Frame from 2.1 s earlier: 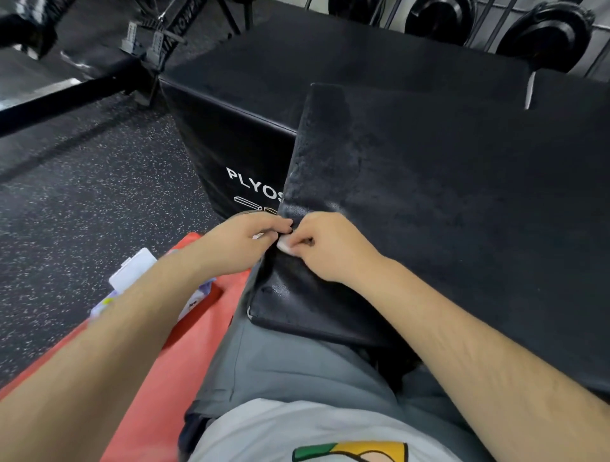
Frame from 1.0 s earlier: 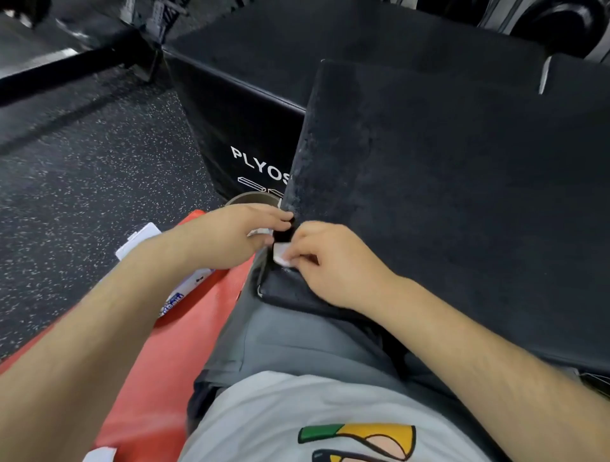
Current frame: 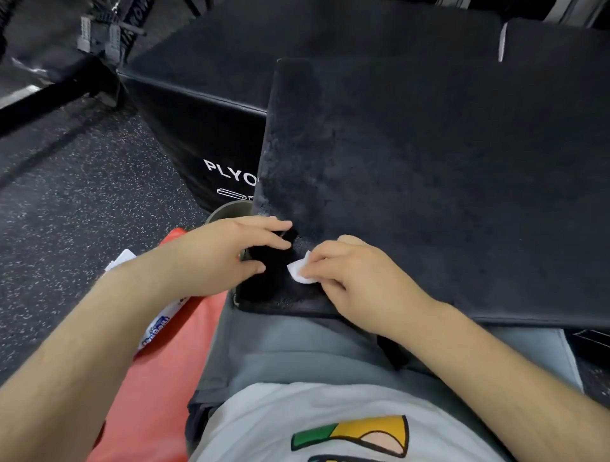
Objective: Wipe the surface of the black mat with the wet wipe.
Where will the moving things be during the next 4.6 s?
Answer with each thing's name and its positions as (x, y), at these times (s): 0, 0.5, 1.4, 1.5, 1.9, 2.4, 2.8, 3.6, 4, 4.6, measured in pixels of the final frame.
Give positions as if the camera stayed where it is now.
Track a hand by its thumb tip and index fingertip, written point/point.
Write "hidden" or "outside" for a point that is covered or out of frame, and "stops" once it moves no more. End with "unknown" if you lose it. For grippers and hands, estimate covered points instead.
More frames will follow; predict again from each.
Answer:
white wet wipe: (300, 270) (307, 291) (334, 251) (325, 275) (338, 242) (321, 212) (319, 206) (342, 162) (326, 158) (327, 137)
left hand: (261, 264)/(289, 242) (283, 290)/(302, 268) (306, 284)/(318, 249) (302, 283)/(315, 246) (300, 251)/(304, 220) (306, 250)/(308, 217) (319, 221)/(319, 200) (325, 215)/(317, 187) (324, 201)/(317, 188) (324, 183)/(304, 156)
right hand: (328, 274)/(302, 281) (330, 292)/(309, 295) (357, 263)/(332, 261) (349, 288)/(323, 289) (363, 254)/(350, 258) (339, 220)/(325, 232) (336, 212)/(315, 216) (363, 174)/(347, 180) (345, 171)/(327, 175) (348, 151)/(329, 154)

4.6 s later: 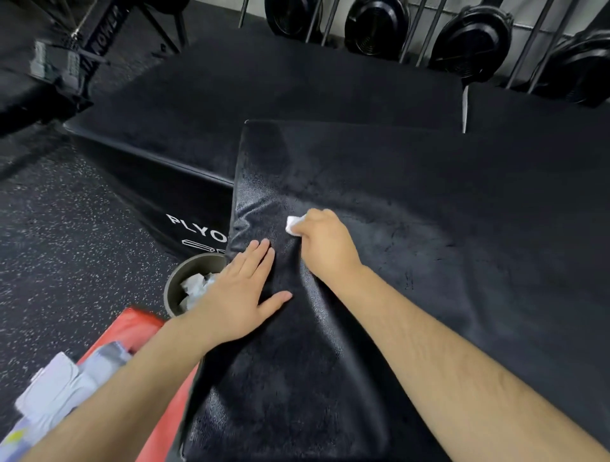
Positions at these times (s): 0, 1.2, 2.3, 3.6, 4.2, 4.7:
white wet wipe: (295, 225) (307, 217) (311, 177) (292, 140) (296, 135) (317, 146)
left hand: (289, 293)/(270, 244) (300, 262)/(275, 204) (302, 260)/(277, 203) (287, 217)/(282, 160) (284, 215)/(278, 159) (295, 209)/(282, 164)
right hand: (317, 240)/(296, 243) (295, 245)/(295, 220) (294, 194)/(296, 176) (287, 149)/(281, 138) (293, 142)/(289, 140) (309, 154)/(307, 144)

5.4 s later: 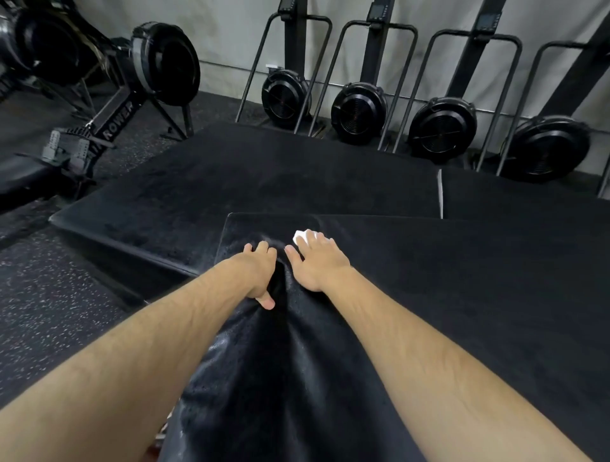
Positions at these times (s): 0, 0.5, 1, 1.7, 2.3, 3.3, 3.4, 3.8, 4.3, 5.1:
white wet wipe: (307, 237) (316, 216) (288, 258) (312, 257) (315, 284) (312, 321) (301, 338) (312, 344) (306, 372) (300, 425)
left hand: (272, 307)/(266, 254) (272, 304)/(267, 248) (270, 305)/(263, 251) (269, 304)/(264, 255) (284, 323)/(277, 275) (280, 347)/(280, 304) (281, 347)/(280, 305) (282, 352)/(281, 307) (262, 450)/(274, 359) (259, 443)/(279, 369)
right hand: (290, 247)/(298, 239) (305, 222)/(312, 215) (278, 274)/(277, 262) (296, 274)/(299, 260) (304, 302)/(302, 280) (295, 345)/(295, 326) (290, 363)/(285, 333) (310, 357)/(299, 339) (287, 406)/(285, 368) (297, 458)/(281, 420)

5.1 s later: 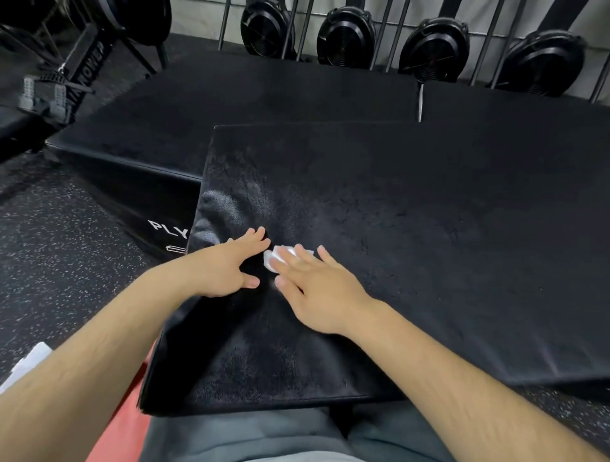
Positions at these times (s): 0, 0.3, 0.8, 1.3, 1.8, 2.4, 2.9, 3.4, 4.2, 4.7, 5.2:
white wet wipe: (285, 257) (291, 259) (292, 286) (309, 274) (311, 347) (321, 378) (371, 378) (369, 324) (343, 301) (340, 251) (330, 250)
left hand: (255, 283)/(269, 235) (258, 284)/(275, 242) (271, 295)/(286, 261) (273, 319)/(288, 275) (268, 333)/(283, 293) (261, 344)/(291, 309) (260, 342)/(302, 307) (304, 332)/(324, 299) (318, 335)/(318, 284) (311, 322)/(305, 247) (303, 317)/(297, 244)
right hand: (282, 274)/(270, 258) (287, 273)/(275, 258) (283, 311)/(274, 292) (301, 292)/(294, 267) (310, 370)/(292, 337) (317, 425)/(305, 376) (367, 428)/(347, 363) (368, 350)/(350, 316) (332, 331)/(327, 295) (333, 270)/(326, 245) (317, 273)/(317, 248)

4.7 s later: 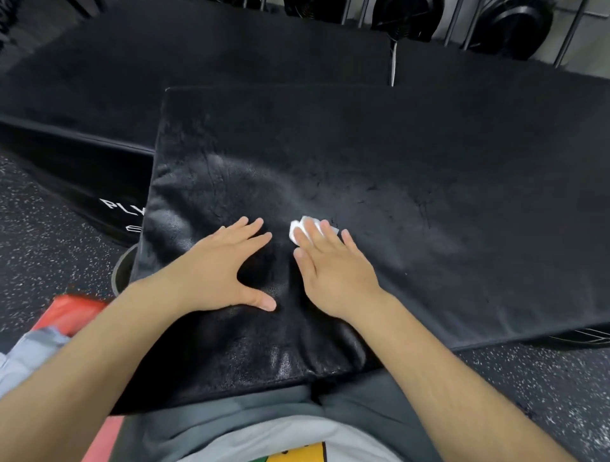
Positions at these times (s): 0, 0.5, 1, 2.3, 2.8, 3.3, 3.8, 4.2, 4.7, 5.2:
white wet wipe: (310, 230) (299, 228) (296, 192) (311, 161) (288, 138) (288, 127) (288, 114) (288, 111) (287, 101) (299, 111)
left hand: (280, 306)/(273, 226) (272, 300)/(264, 223) (283, 246)/(263, 175) (279, 196)/(261, 130) (279, 195)/(264, 131) (261, 178)/(263, 118) stops
right hand: (303, 249)/(295, 223) (286, 253)/(286, 226) (287, 209)/(286, 186) (298, 179)/(299, 156) (276, 153)/(277, 133) (281, 144)/(280, 124) (283, 123)/(280, 112) (276, 119)/(280, 110) (280, 110)/(280, 100) (292, 119)/(288, 108)

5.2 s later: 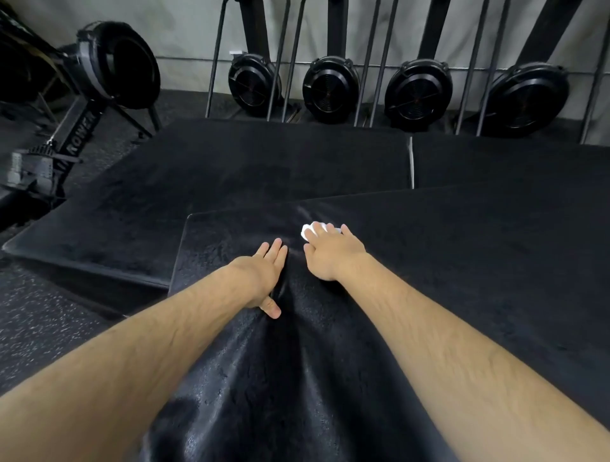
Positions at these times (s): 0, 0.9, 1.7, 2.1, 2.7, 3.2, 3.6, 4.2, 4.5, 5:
white wet wipe: (317, 231) (320, 235) (330, 199) (348, 247) (344, 229) (363, 257) (361, 274) (361, 291) (373, 308) (365, 339)
left hand: (277, 313)/(284, 243) (277, 315)/(286, 242) (319, 312)/(315, 242) (318, 313)/(313, 243) (318, 311)/(314, 243) (320, 309)/(319, 262) (318, 306)/(319, 262) (334, 341)/(329, 284) (334, 343)/(331, 284) (326, 353)/(328, 299)
right hand: (310, 242)/(307, 227) (306, 248)/(310, 233) (319, 209)/(322, 200) (336, 264)/(337, 242) (332, 244)/(332, 228) (351, 270)/(351, 254) (344, 297)/(348, 272) (347, 315)/(347, 295) (349, 334)/(356, 305) (352, 364)/(350, 326)

